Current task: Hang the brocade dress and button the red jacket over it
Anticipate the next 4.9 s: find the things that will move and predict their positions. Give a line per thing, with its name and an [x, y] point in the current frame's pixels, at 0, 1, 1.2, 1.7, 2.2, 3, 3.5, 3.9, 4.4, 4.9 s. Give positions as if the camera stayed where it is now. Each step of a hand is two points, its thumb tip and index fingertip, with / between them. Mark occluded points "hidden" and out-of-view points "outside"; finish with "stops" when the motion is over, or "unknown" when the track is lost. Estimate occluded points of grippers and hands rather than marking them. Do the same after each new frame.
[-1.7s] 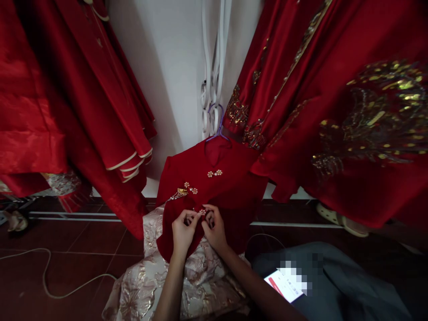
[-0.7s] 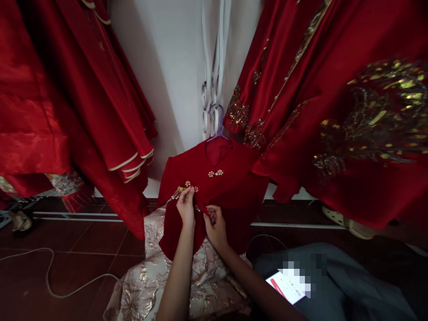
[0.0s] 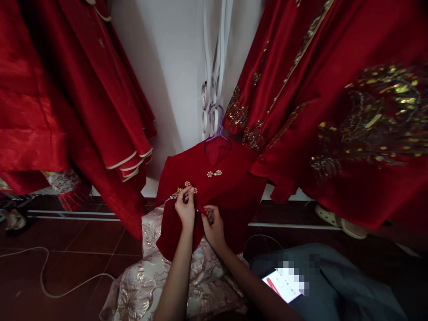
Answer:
red jacket with flower clasps: [209, 194] [207, 194] [207, 194] [208, 194] [208, 193] [212, 195] [212, 195] [221, 190] [214, 160] [199, 162]
left hand: [193, 191]/[191, 188] [194, 192]/[193, 189] [194, 193]/[194, 192] [194, 193]/[195, 189] [199, 197]/[202, 197] [219, 175]/[218, 174] [218, 174]/[218, 176] [193, 166]/[194, 157] [164, 168]/[164, 153] [165, 164]/[167, 161]
right hand: [205, 215]/[205, 209] [205, 217]/[205, 210] [205, 217]/[205, 210] [205, 218]/[205, 210] [206, 218]/[206, 211] [206, 219]/[209, 213] [205, 219]/[209, 215] [218, 179]/[217, 164] [231, 161]/[245, 156] [240, 166]/[251, 164]

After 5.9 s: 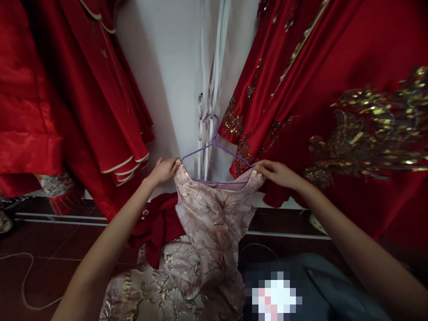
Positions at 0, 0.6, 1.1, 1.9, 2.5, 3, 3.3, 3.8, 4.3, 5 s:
pink brocade dress: [202, 248] [201, 251] [200, 251] [201, 258] [200, 257] [200, 256] [200, 254] [199, 252] [200, 252] [201, 256]
left hand: [179, 164]/[180, 160] [167, 171]/[167, 177] [166, 183]/[166, 190] [215, 203]/[217, 201] [213, 207]/[216, 204] [211, 192]/[214, 190] [166, 180]/[165, 179] [163, 178]/[164, 177] [177, 163]/[180, 161] [150, 196]/[149, 198]
right hand: [255, 169]/[252, 168] [270, 174]/[266, 170] [264, 201]/[264, 197] [287, 182]/[286, 181] [291, 181]/[291, 180] [250, 165]/[250, 164] [253, 162]/[253, 162] [253, 161]/[252, 163] [251, 163]/[251, 165] [251, 163]/[251, 166]

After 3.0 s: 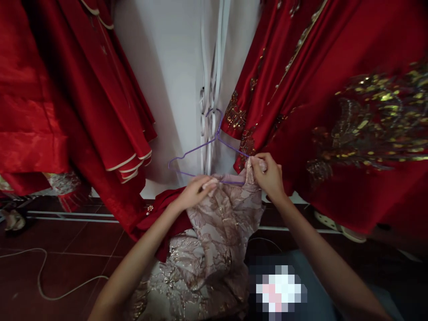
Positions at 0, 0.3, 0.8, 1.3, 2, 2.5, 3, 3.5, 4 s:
red jacket with flower clasps: [164, 214] [164, 214] [164, 214] [164, 214] [163, 217] [174, 201] [177, 194] [174, 193] [183, 182]
left hand: [215, 187]/[218, 185] [170, 176]/[168, 175] [167, 174]/[167, 173] [181, 159]/[183, 157] [154, 192]/[154, 194] [196, 141]/[196, 145] [190, 149]/[190, 155] [185, 150]/[189, 151] [190, 155]/[187, 160]
right hand: [254, 159]/[254, 159] [256, 156]/[257, 156] [257, 155]/[256, 157] [255, 157]/[255, 159] [255, 157]/[255, 160] [255, 159]/[255, 162] [224, 163]/[227, 169] [210, 172]/[206, 176] [234, 154]/[230, 148]

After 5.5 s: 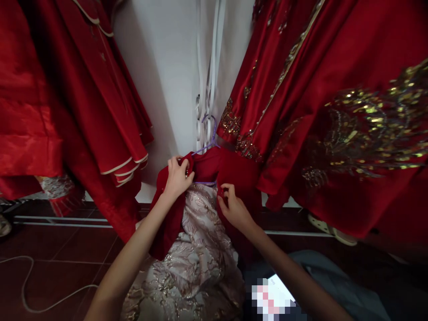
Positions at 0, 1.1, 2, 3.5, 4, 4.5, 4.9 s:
red jacket with flower clasps: [204, 177] [203, 200] stops
left hand: [191, 172]/[189, 169] [204, 192]/[199, 190] [208, 194]/[210, 192] [180, 210]/[180, 212] [216, 212]/[215, 217] [209, 212]/[209, 208] [189, 203]/[181, 198]
right hand: [220, 197]/[221, 190] [211, 192]/[209, 188] [214, 189]/[208, 184] [201, 221]/[214, 202] [234, 201]/[237, 196] [200, 205]/[200, 196] [198, 204]/[199, 195]

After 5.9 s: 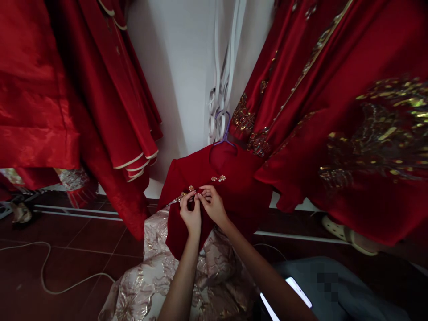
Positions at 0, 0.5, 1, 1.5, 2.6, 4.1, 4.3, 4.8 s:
left hand: [197, 198]/[194, 193] [197, 197]/[195, 193] [197, 198]/[195, 194] [197, 198]/[195, 195] [205, 218]/[207, 216] [201, 220]/[201, 216] [202, 221]/[201, 217] [191, 217]/[189, 211]
right hand: [200, 195]/[201, 189] [201, 195]/[201, 188] [201, 194]/[199, 187] [201, 192]/[198, 187] [223, 214]/[229, 212] [205, 220]/[208, 213] [206, 219]/[209, 214] [212, 219]/[213, 214]

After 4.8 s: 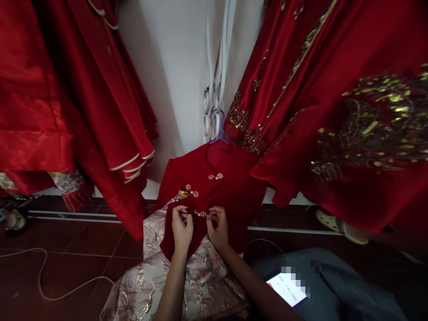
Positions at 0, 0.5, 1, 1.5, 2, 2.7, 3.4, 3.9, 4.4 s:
left hand: [189, 215]/[187, 210] [199, 219]/[199, 216] [198, 220]/[199, 216] [202, 218]/[199, 216] [194, 195]/[195, 201] [194, 193]/[193, 191] [194, 195]/[188, 192] [195, 195]/[190, 188] [197, 196]/[195, 194]

